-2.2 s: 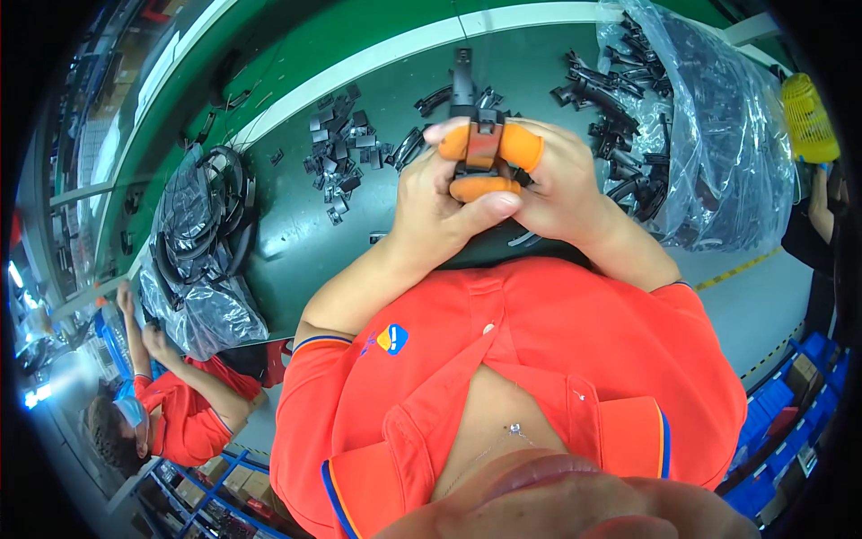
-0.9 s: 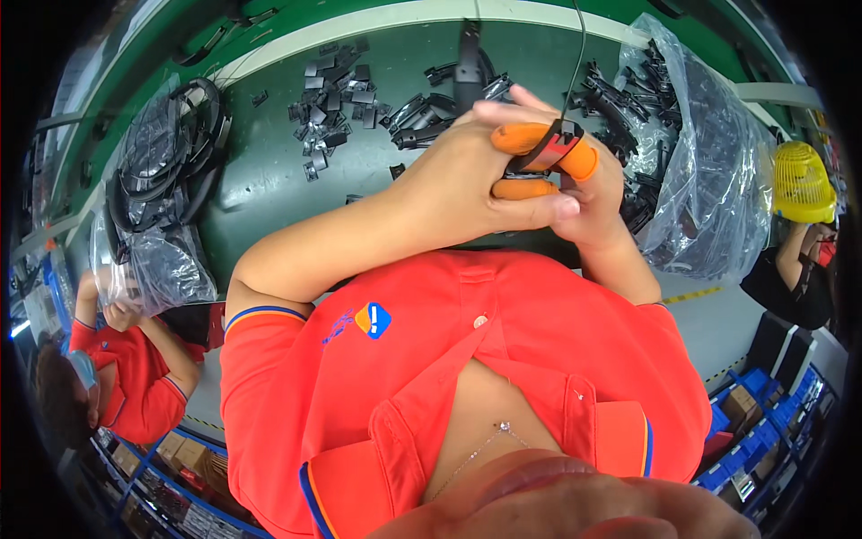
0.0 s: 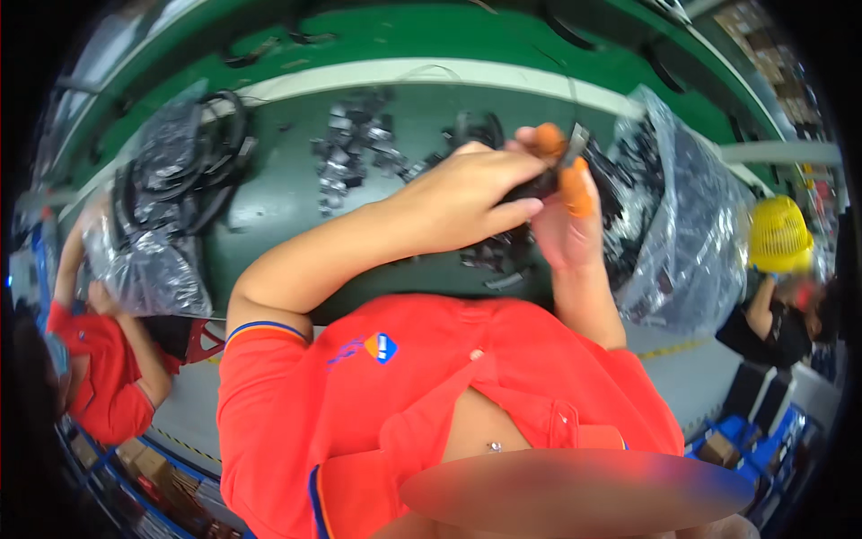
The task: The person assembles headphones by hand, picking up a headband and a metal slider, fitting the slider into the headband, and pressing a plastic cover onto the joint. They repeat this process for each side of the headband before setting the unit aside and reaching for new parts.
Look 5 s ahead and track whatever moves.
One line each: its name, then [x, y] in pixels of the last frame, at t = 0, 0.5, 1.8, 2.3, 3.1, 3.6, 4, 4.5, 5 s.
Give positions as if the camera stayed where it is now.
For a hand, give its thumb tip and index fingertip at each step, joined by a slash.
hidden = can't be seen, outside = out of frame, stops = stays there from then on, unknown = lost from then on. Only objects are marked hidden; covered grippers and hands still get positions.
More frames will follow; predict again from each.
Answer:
black headphone headband: [528, 186] [611, 83] stops
black headphone headband: hidden [316, 11] [483, 205] [491, 234] [482, 229] [487, 211] [483, 200] [480, 213] [471, 216]
curved black slider piece: hidden hidden [559, 167] [522, 171] [518, 165] [504, 160] [512, 181] [505, 203] [499, 205]
left hand: [531, 205]/[542, 168] [423, 11]/outside [454, 142]/[482, 134] [480, 151]/[504, 151] [470, 148]/[492, 155] [467, 141]/[484, 151] [491, 175]/[486, 186] [474, 219]/[497, 189] [470, 223]/[498, 198]
right hand: [580, 168]/[543, 133] [580, 161]/[577, 136] [604, 165]/[586, 144] [538, 168]/[532, 146] [565, 165]/[549, 149] [571, 163]/[531, 142] [545, 173]/[517, 158] [533, 179]/[520, 170] [530, 182]/[515, 170]

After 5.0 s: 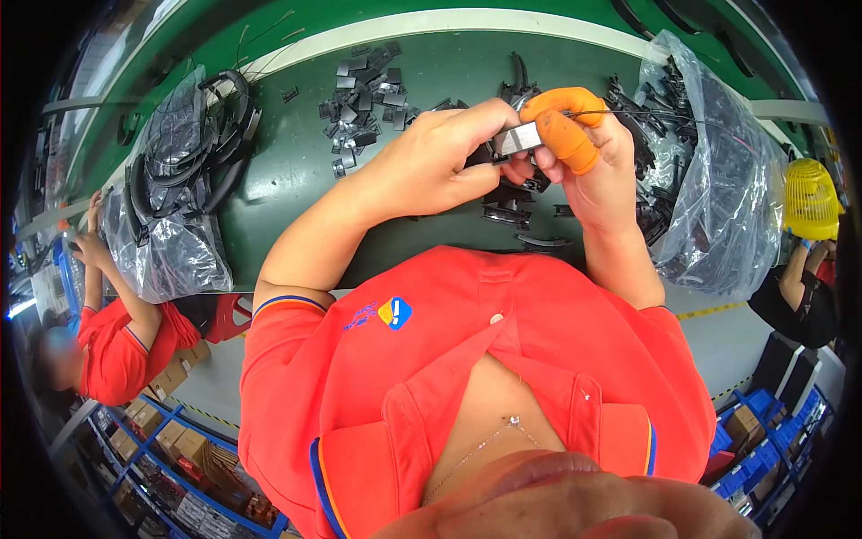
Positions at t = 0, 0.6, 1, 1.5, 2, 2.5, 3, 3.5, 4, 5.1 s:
black headphone headband: [485, 156] [460, 138] [278, 100] [411, 69] [497, 95] [502, 104] [511, 121] [515, 127] [532, 147] [553, 138]
curved black slider piece: [517, 146] [497, 116] [456, 72] [392, 17] [492, 55] [508, 67] [542, 96] [553, 103] [552, 137] [578, 98]
small black plastic cover: hidden hidden hidden [537, 33] [538, 103] [504, 111] hidden hidden hidden hidden
left hand: [487, 167]/[515, 138] [444, 136]/[478, 133] [145, 105]/[164, 50] [394, 48]/[419, 12] [504, 114]/[502, 69] [507, 126]/[503, 79] [517, 151]/[522, 114] [532, 135]/[537, 117] [569, 210]/[558, 138] [555, 162]/[563, 158]
right hand: [548, 118]/[531, 107] [549, 67]/[502, 66] [403, 44]/[396, 28] [546, 30]/[525, 15] [553, 107]/[552, 75] [521, 130]/[531, 100] [518, 117]/[499, 87] [528, 133]/[516, 85] [519, 164]/[525, 110] [576, 130]/[537, 106]

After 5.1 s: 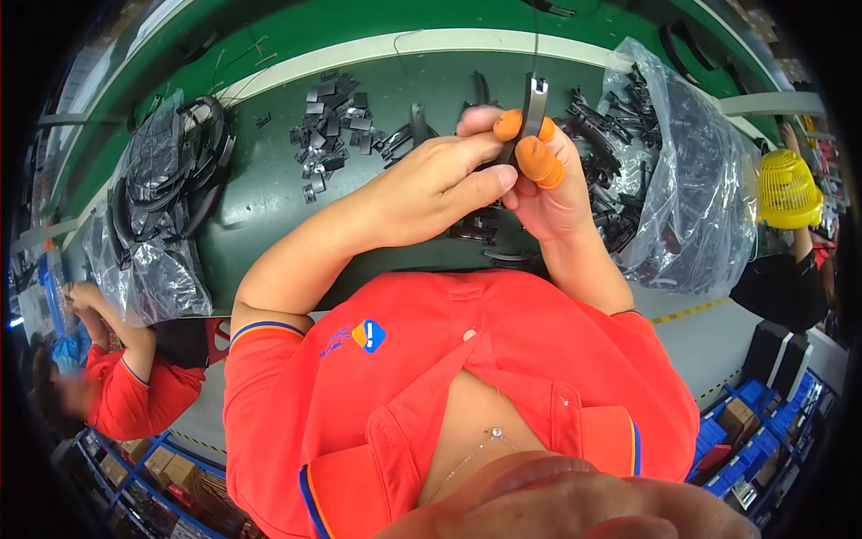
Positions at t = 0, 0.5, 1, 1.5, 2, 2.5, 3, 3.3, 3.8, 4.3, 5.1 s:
black headphone headband: hidden hidden hidden hidden outside [335, 108] [459, 175] [464, 175] [461, 190] [462, 196] [467, 190]
curved black slider piece: hidden hidden hidden hidden [530, 195] [523, 164] [501, 124] [510, 115] [502, 129] [508, 135] [500, 128]
left hand: [511, 174]/[521, 170] [448, 35]/[446, 22] outside [261, 19]/[251, 8] outside outside [443, 126]/[472, 115] [440, 112]/[475, 111] [457, 116]/[477, 95] [459, 122]/[482, 130] [453, 121]/[472, 129]
right hand: [530, 142]/[493, 121] [541, 225]/[558, 163] [525, 183]/[525, 150] [537, 186]/[527, 166] [542, 190]/[541, 166] [524, 176]/[525, 154] [502, 137]/[501, 108] [534, 103]/[517, 88] [537, 118]/[511, 98] [561, 99]/[500, 92] [545, 123]/[533, 115]

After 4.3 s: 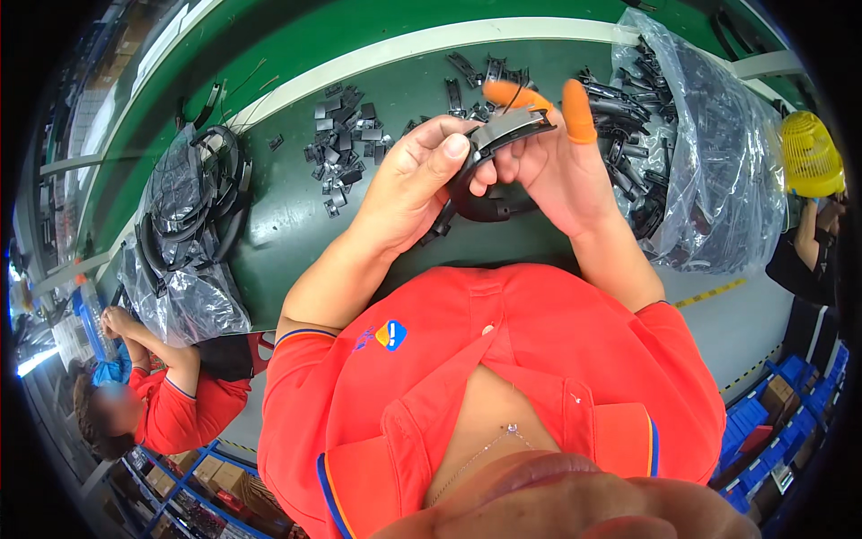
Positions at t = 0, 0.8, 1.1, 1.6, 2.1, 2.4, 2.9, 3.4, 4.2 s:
black headphone headband: [474, 206] [479, 200] [485, 186] [484, 175] [487, 176] [493, 180] [479, 174] [499, 192] [393, 208]
curved black slider piece: [512, 137] [503, 131] [503, 144] [513, 149] [512, 155] [523, 172] [523, 171] [532, 174] [379, 115]
left hand: [459, 134]/[486, 134] [452, 133]/[475, 136] [456, 134]/[481, 141] [487, 154]/[501, 161] [479, 147]/[501, 166] [499, 172]/[508, 182] [512, 173]/[513, 183] [511, 199]/[526, 160] [344, 187]/[403, 149]
right hand: [563, 91]/[499, 91] [550, 118]/[537, 111] [569, 120]/[527, 110] [563, 127]/[520, 126] [566, 133]/[523, 136] [574, 143]/[529, 148] [579, 143]/[529, 144] [553, 143]/[540, 138] [521, 60]/[488, 69]

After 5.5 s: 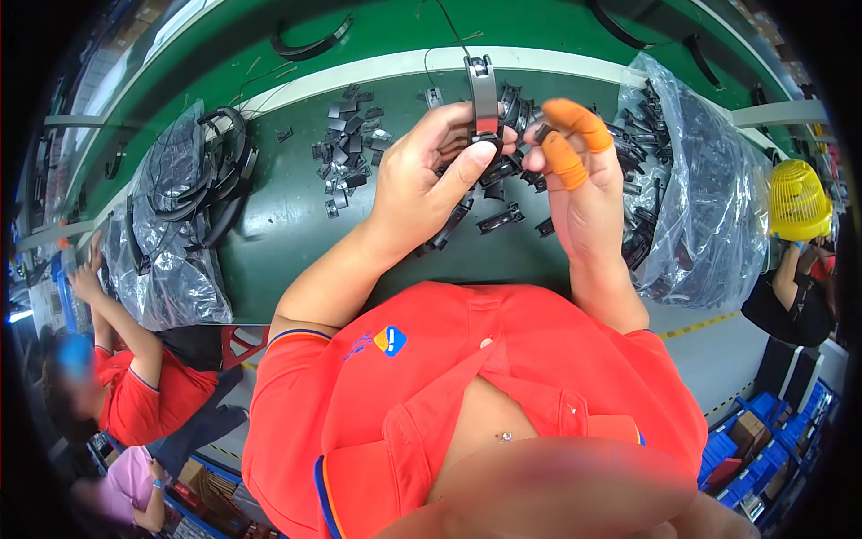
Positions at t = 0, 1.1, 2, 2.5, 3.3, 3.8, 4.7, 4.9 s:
black headphone headband: [486, 146] [497, 150] [505, 176] [541, 183] [529, 208] [527, 205] [419, 25] [567, 35]
curved black slider piece: [482, 94] [497, 109] [521, 150] [539, 161] [558, 198] [531, 194] hidden hidden
small black plastic cover: [541, 133] [500, 158] [520, 182] [531, 195] hidden hidden hidden hidden
left hand: [489, 146]/[489, 113] [501, 172]/[491, 121] [507, 191]/[517, 161] [483, 161]/[540, 178] [566, 240]/[556, 200] [541, 259]/[538, 192] [511, 39]/[534, 23] [406, 39]/[402, 16]
right hand: [550, 145]/[540, 111] [524, 159]/[528, 138] [513, 173]/[510, 139] [514, 205]/[519, 146] [514, 221]/[518, 186] [498, 218]/[507, 176] [586, 152]/[603, 116] [590, 162]/[605, 125]

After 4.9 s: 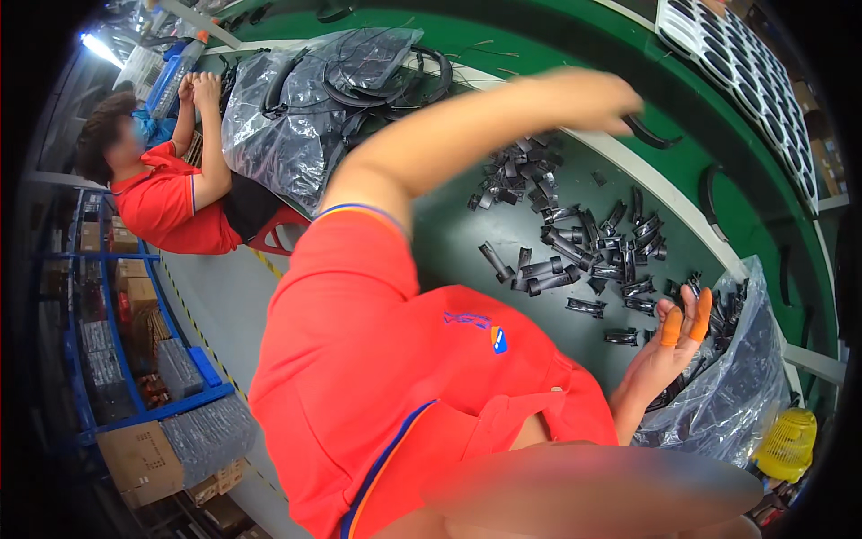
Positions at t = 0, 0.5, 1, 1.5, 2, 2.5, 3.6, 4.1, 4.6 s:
black headphone headband: hidden [361, 87] [430, 93] [608, 263] [595, 286] [593, 295] [595, 294] [619, 285] [607, 289]
curved black slider piece: hidden hidden hidden [725, 329] [652, 254] [648, 272] [647, 265] [649, 280] [634, 297]
left hand: [623, 131]/[631, 111] [348, 78]/[321, 78] [422, 0]/outside [626, 214]/[640, 229] [630, 216]/[644, 228] [633, 236]/[635, 256] [628, 231]/[633, 248] [639, 269]/[625, 275] [606, 303]/[634, 286]
right hand: [677, 312]/[702, 294] [651, 279]/[663, 252] [596, 230]/[609, 201] [747, 336]/[759, 321] [666, 270]/[667, 258] [685, 269]/[665, 243] [682, 282]/[666, 265] [686, 290]/[657, 260] [661, 289]/[654, 279]

